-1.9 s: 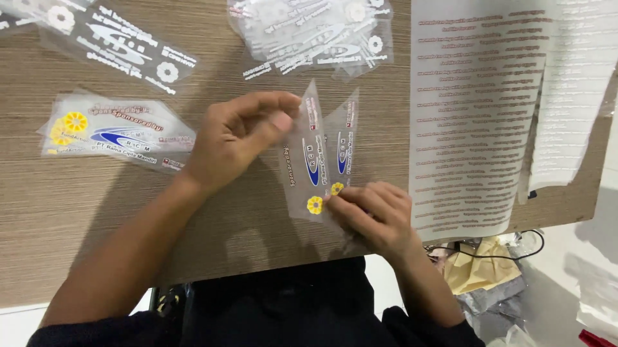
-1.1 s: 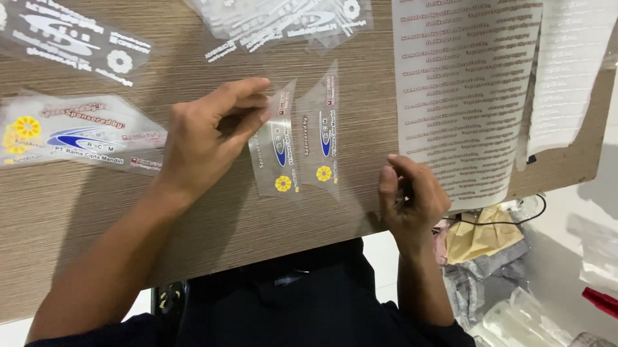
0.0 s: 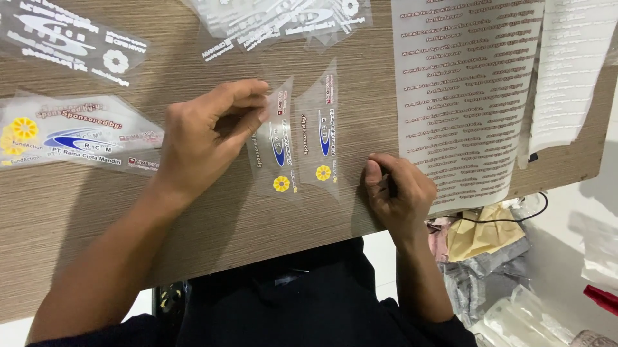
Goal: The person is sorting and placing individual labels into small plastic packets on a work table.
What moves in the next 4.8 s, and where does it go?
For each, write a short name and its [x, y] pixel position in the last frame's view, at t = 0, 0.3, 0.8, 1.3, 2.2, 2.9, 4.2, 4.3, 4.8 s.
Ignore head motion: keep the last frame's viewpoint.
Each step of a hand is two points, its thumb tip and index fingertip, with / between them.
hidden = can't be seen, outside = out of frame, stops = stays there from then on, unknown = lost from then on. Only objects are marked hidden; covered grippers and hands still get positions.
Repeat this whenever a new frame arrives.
clear sponsor label with yellow flower and blue logo: [275, 147] [275, 146] [275, 146] [276, 163] [251, 203] [250, 200] [264, 201] [260, 203] [254, 213]
clear sponsor label with yellow flower and blue logo: [320, 133] [320, 133] [320, 133] [320, 133] [320, 133] [320, 133] [254, 194] [249, 197] [246, 203]
black thread snips: [389, 183] [388, 182] [387, 182] [365, 174] [318, 156] [324, 147] [316, 156] [314, 159] [306, 168]
left hand: [259, 111]/[269, 89] [259, 111]/[268, 90] [261, 110]/[268, 90] [271, 129]/[284, 118] [285, 151]/[293, 151] [280, 147]/[287, 146] [285, 164]/[290, 170] [285, 169]/[290, 177] [286, 174]/[286, 185]
right hand: [371, 162]/[369, 157] [370, 163]/[368, 157] [368, 162]/[366, 157] [367, 178]/[366, 155] [324, 153]/[318, 176] [316, 148]/[322, 154] [321, 157]/[317, 165] [316, 159]/[315, 172] [306, 169]/[311, 183]

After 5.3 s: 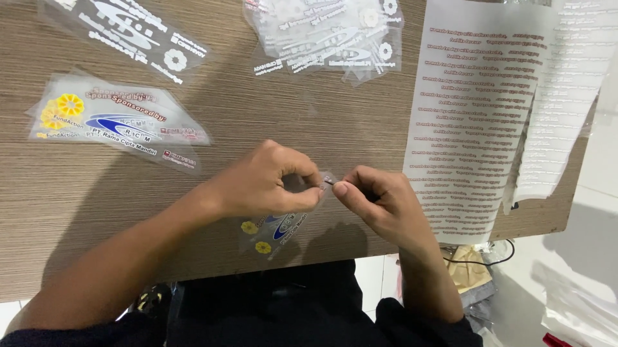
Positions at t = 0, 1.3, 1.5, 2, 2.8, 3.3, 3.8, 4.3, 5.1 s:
clear sponsor label with yellow flower and blue logo: [284, 223] [282, 100] [276, 90] [288, 115] [289, 96] [302, 181] [295, 187] [294, 191] [294, 195]
clear sponsor label with yellow flower and blue logo: [268, 214] [250, 92] [239, 87] [246, 121] [329, 172] stops
black thread snips: [334, 184] [398, 170] [366, 173] [377, 152] [428, 163] [379, 172] [355, 179] [345, 172] [343, 171]
left hand: [321, 191]/[319, 201] [292, 110]/[289, 98] [286, 100]/[276, 90] [297, 118]/[288, 129] [249, 82]/[246, 80] [275, 103]/[282, 62] [327, 169]/[326, 171] stops
right hand: [337, 186]/[341, 202] [379, 168]/[360, 180] [375, 165]/[346, 167] [362, 155]/[348, 146] [391, 147]/[394, 139] [342, 177]/[340, 188] [362, 171]/[353, 199] [353, 175]/[350, 203] [349, 173]/[340, 201]

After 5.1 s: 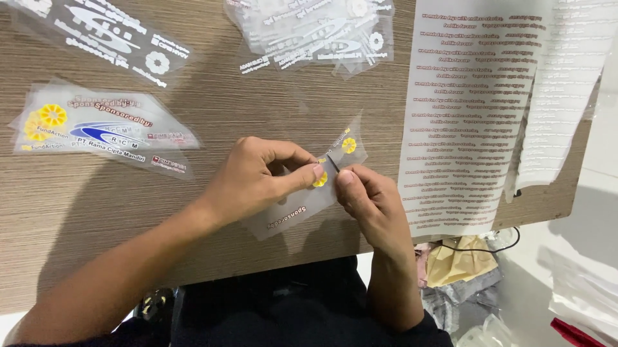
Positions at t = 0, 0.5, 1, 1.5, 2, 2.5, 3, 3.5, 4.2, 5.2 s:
clear sponsor label with yellow flower and blue logo: [288, 198] [290, 198] [347, 100] hidden hidden hidden hidden hidden hidden hidden
clear sponsor label with yellow flower and blue logo: [326, 170] [326, 170] [326, 170] [326, 170] [317, 168] [318, 162] [318, 170] [293, 191] [288, 202] [316, 163]
black thread snips: [338, 170] [342, 167] [420, 121] [351, 85] [367, 158] [366, 162] [398, 170] [371, 168] [334, 165] [386, 150]
left hand: [318, 172]/[321, 175] [315, 169]/[321, 170] [300, 129]/[289, 110] [288, 131]/[284, 127] [296, 133]/[299, 117] [309, 140]/[316, 127] [325, 179]/[331, 159] [321, 162]/[326, 159] [316, 172]/[324, 174] [313, 155]/[323, 149]
right hand: [344, 172]/[336, 200] [343, 173]/[333, 191] [380, 104]/[387, 110] [327, 79]/[328, 71] [353, 145]/[344, 132] [344, 151]/[339, 138] [345, 166]/[371, 127] [362, 166]/[347, 171] [339, 163]/[334, 180] [358, 150]/[361, 150]

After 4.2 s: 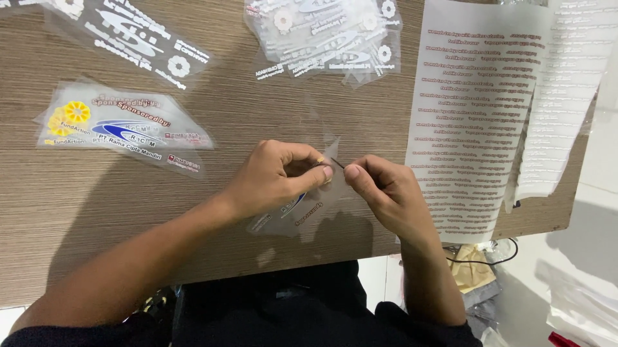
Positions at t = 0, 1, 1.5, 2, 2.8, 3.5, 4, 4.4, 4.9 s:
clear sponsor label with yellow flower and blue logo: [299, 200] [328, 163] [331, 19] hidden hidden hidden hidden hidden hidden
clear sponsor label with yellow flower and blue logo: [127, 128] [127, 128] [127, 128] [140, 134] [322, 111] [298, 202] [296, 214] [294, 216] [293, 219]
black thread snips: [343, 168] [394, 154] [327, 63] [208, 159] [392, 174] [365, 198] [358, 185] [357, 184] [350, 185]
left hand: [327, 173]/[334, 176] [324, 156]/[333, 151] [331, 213]/[337, 202] [323, 254]/[319, 239] [321, 182]/[343, 135] [338, 189]/[330, 191] [336, 204]/[338, 193] [331, 203]/[333, 193] [329, 206]/[328, 201]
right hand: [348, 165]/[342, 182] [367, 153]/[369, 153] [311, 56]/[328, 45] [187, 187]/[165, 124] [337, 159]/[337, 136] [370, 195]/[356, 209] [362, 186]/[348, 198] [361, 186]/[349, 199] [353, 185]/[345, 198]

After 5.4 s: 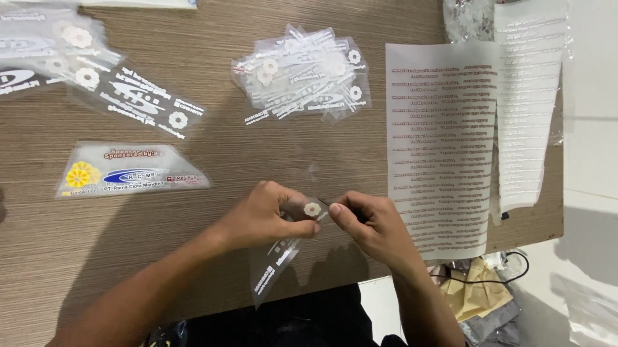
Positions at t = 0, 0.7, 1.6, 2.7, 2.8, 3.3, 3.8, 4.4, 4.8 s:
clear sponsor label with yellow flower and blue logo: [286, 245] [300, 184] [297, 203] [301, 207] [301, 208] [321, 182] [317, 78] hidden hidden
black thread snips: [330, 205] [373, 203] [346, 182] [338, 178] [338, 177] [380, 161] [390, 69] [199, 184] [205, 179]
left hand: [317, 230]/[318, 222] [304, 169]/[302, 152] [311, 189]/[316, 186] [313, 194]/[318, 190] [314, 194]/[318, 191] [315, 202]/[315, 189] [324, 245]/[316, 239] [321, 291]/[315, 270] [317, 290]/[311, 269]
right hand: [331, 205]/[330, 223] [336, 208]/[349, 202] [357, 179]/[341, 204] [344, 176]/[344, 208] [345, 176]/[343, 208] [358, 158]/[353, 161] [369, 57]/[371, 68] [202, 185]/[170, 160] [198, 173]/[175, 165]

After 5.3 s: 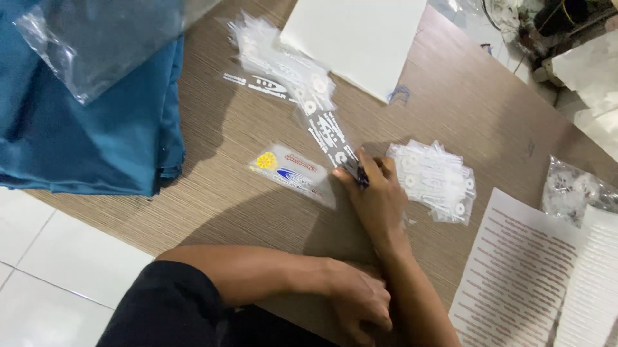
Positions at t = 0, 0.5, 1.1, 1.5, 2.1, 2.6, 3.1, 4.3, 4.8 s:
clear label with white print: [329, 136] [324, 144] [344, 153] [393, 167] [395, 224] [396, 264] [382, 255] [382, 260] [384, 262]
black thread snips: [358, 173] [372, 177] [397, 183] [450, 201] [460, 264] [453, 251] [432, 246] [425, 249] [422, 250]
left hand: [370, 346]/[368, 324] [372, 329]/[374, 328] [411, 316]/[399, 309] [404, 190]/[416, 178] [408, 223]/[416, 212] [417, 262]/[418, 251] [412, 239]/[410, 237] [409, 244]/[408, 245] [411, 245]/[409, 247]
right hand: [336, 177]/[357, 152] [355, 171]/[363, 172] [388, 169]/[391, 165] [433, 182]/[441, 187] [437, 246]/[437, 242] [430, 244]/[428, 248] [442, 244]/[427, 269] [432, 251]/[429, 277] [428, 252]/[426, 277]

